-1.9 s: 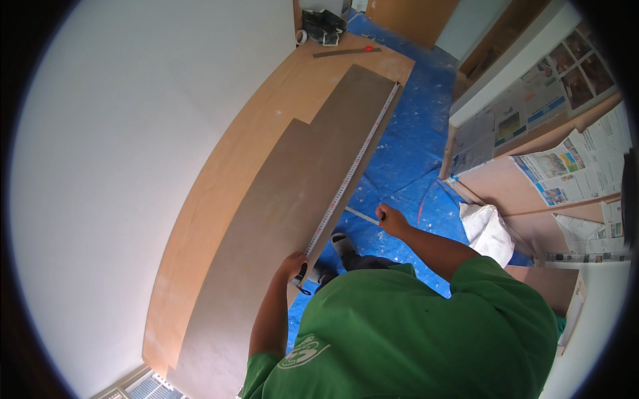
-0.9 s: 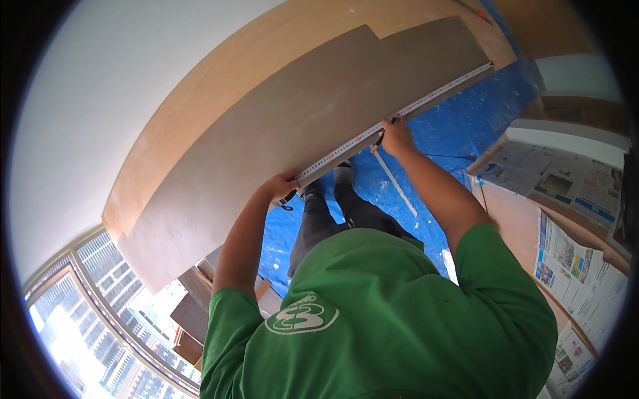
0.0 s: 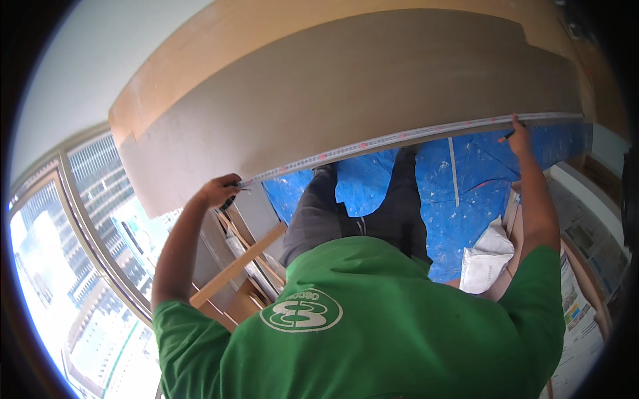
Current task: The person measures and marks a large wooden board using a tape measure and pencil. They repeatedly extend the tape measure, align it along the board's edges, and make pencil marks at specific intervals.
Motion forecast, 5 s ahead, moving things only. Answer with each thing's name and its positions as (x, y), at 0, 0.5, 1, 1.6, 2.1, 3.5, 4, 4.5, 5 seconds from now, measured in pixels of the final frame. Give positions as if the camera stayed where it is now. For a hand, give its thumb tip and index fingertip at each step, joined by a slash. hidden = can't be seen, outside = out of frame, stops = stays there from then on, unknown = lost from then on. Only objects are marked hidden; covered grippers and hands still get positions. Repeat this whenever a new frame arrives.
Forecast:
black tape measure: (228, 197) (189, 207) (183, 212) (186, 210) stops
black pencil with red eraser: (509, 134) (525, 139) (521, 138) (521, 136) (518, 136) (303, 165) (269, 160) stops
left hand: (238, 191)/(242, 184) (197, 200)/(199, 198) (192, 200)/(191, 202) (196, 197)/(192, 197) stops
right hand: (516, 131)/(514, 113) (526, 137)/(523, 117) (527, 137)/(524, 116) (526, 137)/(524, 116) (525, 136)/(524, 116) (286, 168)/(285, 158) (255, 169)/(254, 164) stops

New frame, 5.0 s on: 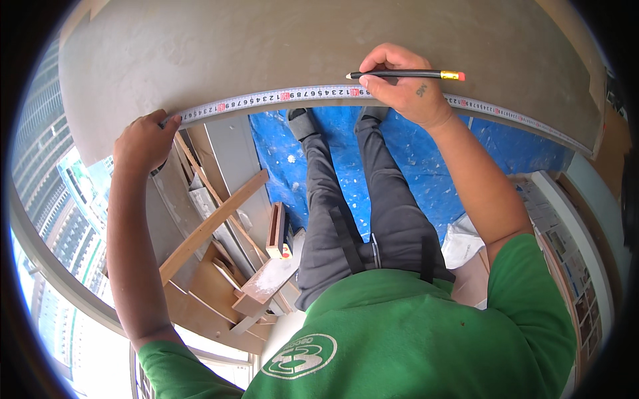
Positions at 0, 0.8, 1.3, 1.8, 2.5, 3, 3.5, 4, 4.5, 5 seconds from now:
right hand: (365, 79)/(367, 71) (363, 81)/(364, 74) (365, 83)/(366, 78) (372, 78)/(374, 77) (368, 82)/(370, 79) (366, 82)/(369, 79) (365, 82)/(367, 79) (358, 82)/(361, 79) (357, 82)/(358, 79) (355, 83)/(356, 79)

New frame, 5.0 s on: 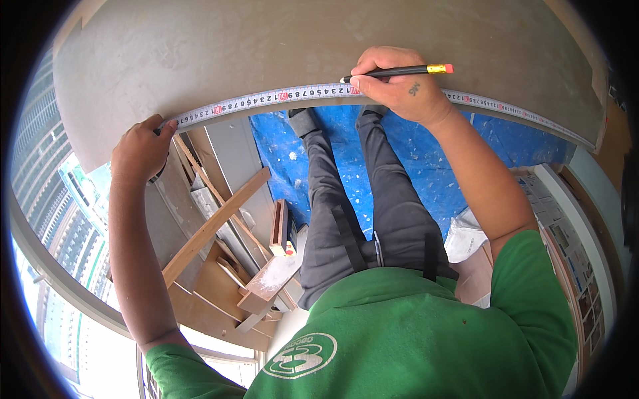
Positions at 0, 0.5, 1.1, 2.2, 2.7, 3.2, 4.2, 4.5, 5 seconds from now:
black pencil with red eraser: (396, 71) (396, 71) (396, 71) (397, 72) (397, 73) (417, 67) (426, 100) (412, 102) (411, 102)
right hand: (355, 81)/(357, 76) (356, 81)/(357, 76) (357, 80)/(357, 75) (355, 79)/(360, 77) (356, 80)/(359, 77) (373, 63)/(372, 61) (395, 84)/(396, 72) stops

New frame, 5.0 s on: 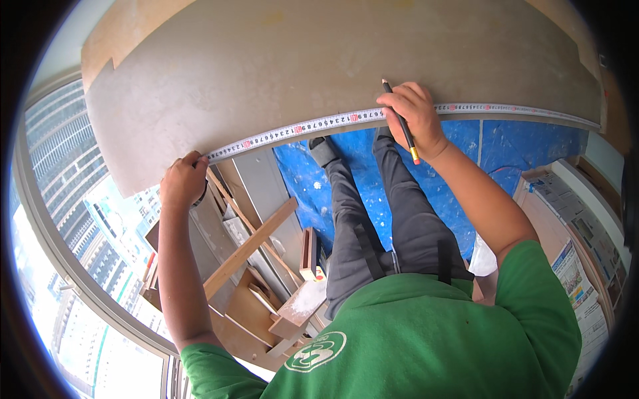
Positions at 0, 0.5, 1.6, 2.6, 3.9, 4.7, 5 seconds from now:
black tape measure: (198, 187) (198, 189) (199, 189) (199, 188) (281, 276) (481, 282) (538, 262)
black pencil with red eraser: (401, 121) (401, 120) (400, 119) (402, 118) (424, 266) (545, 253) (557, 265)
right hand: (390, 109)/(384, 102) (390, 108)/(383, 102) (389, 109)/(382, 102) (390, 109)/(383, 101) (414, 267)/(418, 256) (545, 246)/(551, 246) (556, 259)/(560, 260)

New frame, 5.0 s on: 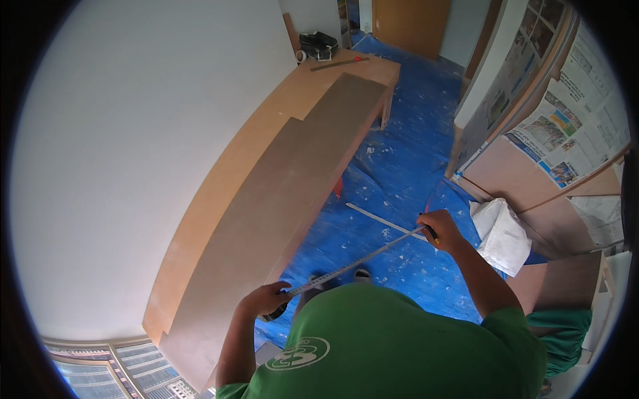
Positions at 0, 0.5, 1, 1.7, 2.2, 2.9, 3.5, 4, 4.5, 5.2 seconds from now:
black tape measure: (273, 308) (331, 213) (342, 155) (372, 118) (369, 87) (356, 79) (410, 82) (406, 97) (363, 87) (312, 79)
black pencil with red eraser: (429, 229) (401, 205) (430, 161) (452, 110) (455, 83) (434, 51) (412, 49) (398, 22) (421, 46) (422, 48)
left hand: (292, 297)/(289, 288) (349, 205)/(349, 194) (361, 150)/(359, 147) (387, 114)/(380, 122) (382, 91)/(379, 97) (366, 82)/(361, 90) (410, 77)/(404, 86) (395, 85)/(381, 104) (328, 83)/(309, 88) (313, 45)/(306, 46)
right hand: (420, 231)/(420, 227) (397, 206)/(392, 194) (430, 160)/(426, 148) (453, 110)/(445, 108) (456, 86)/(450, 81) (434, 52)/(428, 48) (414, 51)/(410, 53) (393, 25)/(390, 23) (417, 48)/(418, 49) (422, 50)/(424, 50)

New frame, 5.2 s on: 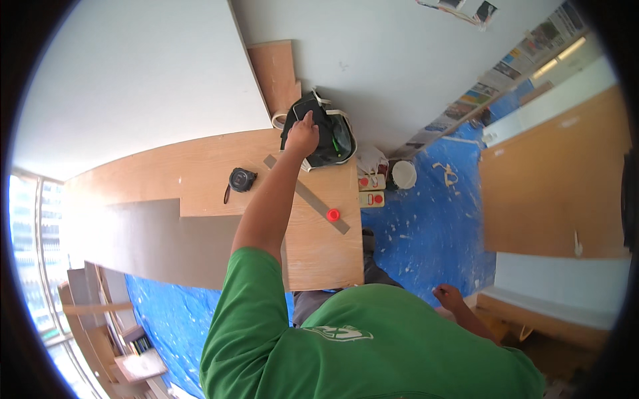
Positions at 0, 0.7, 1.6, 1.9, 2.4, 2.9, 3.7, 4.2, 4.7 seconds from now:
black pencil with red eraser: (439, 291) hidden hidden hidden hidden hidden (263, 292) (165, 283) hidden
left hand: (314, 128)/(309, 117) (320, 125)/(287, 120) (320, 129)/(283, 127) (321, 142)/(283, 136) (323, 312)/(326, 323) (316, 339)/(320, 343) (254, 372)/(260, 371) (263, 382)/(270, 385) (179, 376)/(184, 378)
right hand: (434, 294)/(436, 295) (459, 270)/(458, 273) (455, 265)/(455, 268) (452, 260)/(452, 263) (434, 212)/(436, 213) (396, 218)/(402, 220) (258, 296)/(261, 294) (164, 287)/(165, 284) (156, 284)/(157, 282)

